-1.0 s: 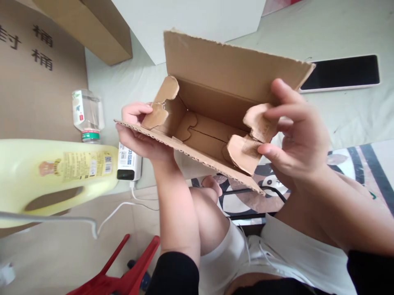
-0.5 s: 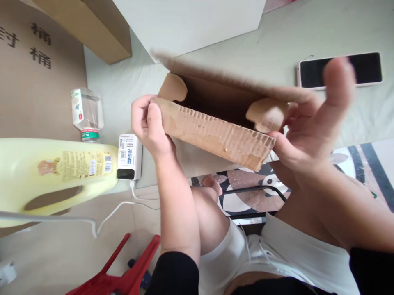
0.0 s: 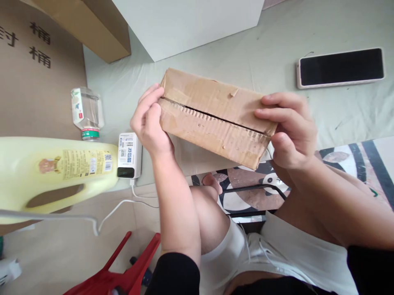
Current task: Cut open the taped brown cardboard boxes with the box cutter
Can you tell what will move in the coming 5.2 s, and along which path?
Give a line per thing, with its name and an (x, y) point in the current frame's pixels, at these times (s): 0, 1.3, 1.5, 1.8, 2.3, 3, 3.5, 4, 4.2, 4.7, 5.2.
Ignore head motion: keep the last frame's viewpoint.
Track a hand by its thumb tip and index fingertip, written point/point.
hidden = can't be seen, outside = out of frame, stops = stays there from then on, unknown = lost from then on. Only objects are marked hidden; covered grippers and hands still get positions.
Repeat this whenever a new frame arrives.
small brown cardboard box: (215, 117) (234, 49) (239, 59) (243, 61) (230, 84) (217, 84) (235, 84) (253, 85) (254, 86) (260, 84) (281, 78)
white box cutter: hidden hidden hidden hidden (287, 101) (260, 111) (340, 32) outside (381, 148) outside (375, 93)
right hand: (275, 140)/(254, 116) (271, 141)/(263, 91) (279, 134)/(271, 90) (288, 131)/(266, 94) (277, 134)/(253, 102) (261, 124)/(260, 104) (330, 94)/(333, 69) (371, 135)/(343, 135) (361, 135)/(326, 142) outside/(354, 154) (342, 102)/(333, 96)

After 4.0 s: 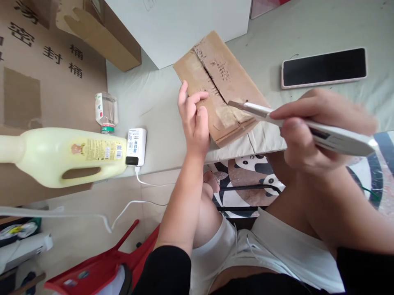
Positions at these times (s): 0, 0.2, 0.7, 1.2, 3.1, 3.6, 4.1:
small brown cardboard box: (220, 88) (222, 89) (227, 88) (234, 83) (233, 83) (224, 104) (224, 85)
white box cutter: (305, 129) (291, 136) (335, 148) (323, 92) hidden hidden hidden
left hand: (202, 101)/(207, 98) (202, 102)/(208, 99) (202, 101)/(210, 99) (244, 127)/(213, 95) (184, 106)/(183, 107) (166, 110)/(182, 114) (157, 106)/(173, 96)
right hand: (284, 126)/(269, 126) (275, 125)/(258, 131) (292, 127)/(275, 140) (292, 101)/(288, 96) (296, 87)/(279, 99) (291, 89)/(283, 97) (277, 92)/(270, 104)

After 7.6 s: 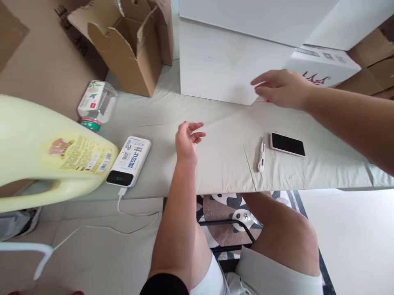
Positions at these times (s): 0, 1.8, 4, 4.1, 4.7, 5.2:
small brown cardboard box: (123, 49) (230, 143) (188, 99) (189, 98) (206, 92) (222, 120)
left hand: (187, 120)/(197, 127) (205, 128)/(233, 126) (213, 129)/(222, 132) (214, 129)/(223, 131) (237, 138)/(231, 127) (239, 138)/(228, 140)
right hand: (257, 91)/(255, 86) (294, 162)/(321, 141) (278, 174)/(264, 149) (278, 175)/(267, 148) (285, 175)/(290, 149) (290, 173)/(291, 152)

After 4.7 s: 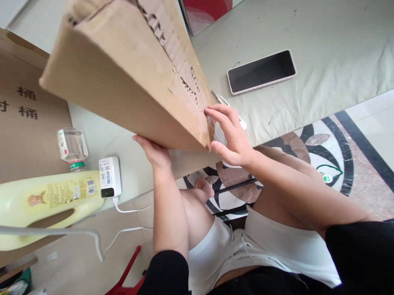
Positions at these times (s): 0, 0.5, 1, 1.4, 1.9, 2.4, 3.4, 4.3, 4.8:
small brown cardboard box: (135, 74) (182, 89) (172, 96) (172, 97) (171, 98) (167, 100) (167, 101) (176, 96) (170, 96)
white box cutter: (228, 108) (228, 108) (228, 108) (228, 108) (222, 116) (236, 81) (212, 163) (229, 120) (236, 101)
left hand: (128, 138)/(149, 114) (165, 120)/(169, 124) (180, 146)/(171, 125) (175, 144)/(170, 128) (167, 143)/(170, 127) (169, 144)/(170, 126) (166, 141)/(173, 134) (169, 138)/(177, 130) (185, 142)/(155, 113)
right hand: (211, 149)/(204, 111) (216, 144)/(208, 114) (211, 140)/(201, 125) (211, 140)/(201, 126) (230, 123)/(225, 112) (220, 130)/(226, 100) (208, 160)/(198, 163) unknown

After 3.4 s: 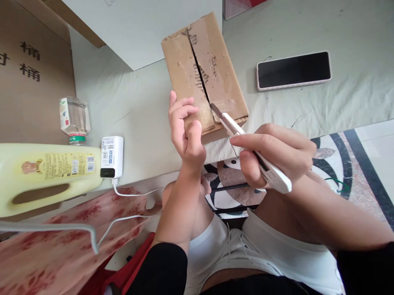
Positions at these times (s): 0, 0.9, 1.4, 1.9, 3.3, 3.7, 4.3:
small brown cardboard box: (204, 75) (209, 75) (204, 73) (182, 84) (202, 108) (201, 113) (184, 87)
white box cutter: (252, 150) (271, 108) (278, 90) (231, 107) hidden hidden hidden
left hand: (191, 122)/(200, 116) (192, 120)/(199, 115) (213, 126)/(181, 91) (141, 108)/(144, 101) unknown

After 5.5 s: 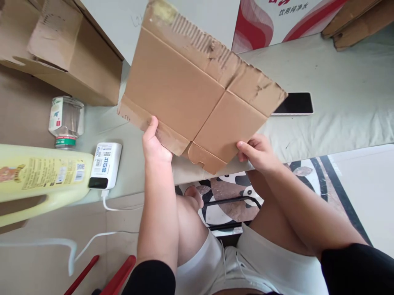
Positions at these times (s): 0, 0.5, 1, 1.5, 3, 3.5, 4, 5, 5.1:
small brown cardboard box: (197, 92) (213, 104) outside (355, 12) (355, 12) (355, 12) (355, 12) hidden hidden
small brown cardboard box: (68, 53) (68, 53) (68, 53) (68, 53) (78, 77) (180, 131) (198, 122) (200, 125) (200, 124)
left hand: (154, 114)/(157, 113) (163, 114)/(170, 112) (144, 119)/(158, 125) (151, 113)/(164, 121) (72, 135)/(95, 141) (87, 121)/(109, 135) (127, 119)/(148, 116) (157, 119)/(152, 108) (159, 120)/(154, 109)
right hand: (237, 143)/(238, 151) (258, 129)/(251, 131) (393, 157)/outside unknown

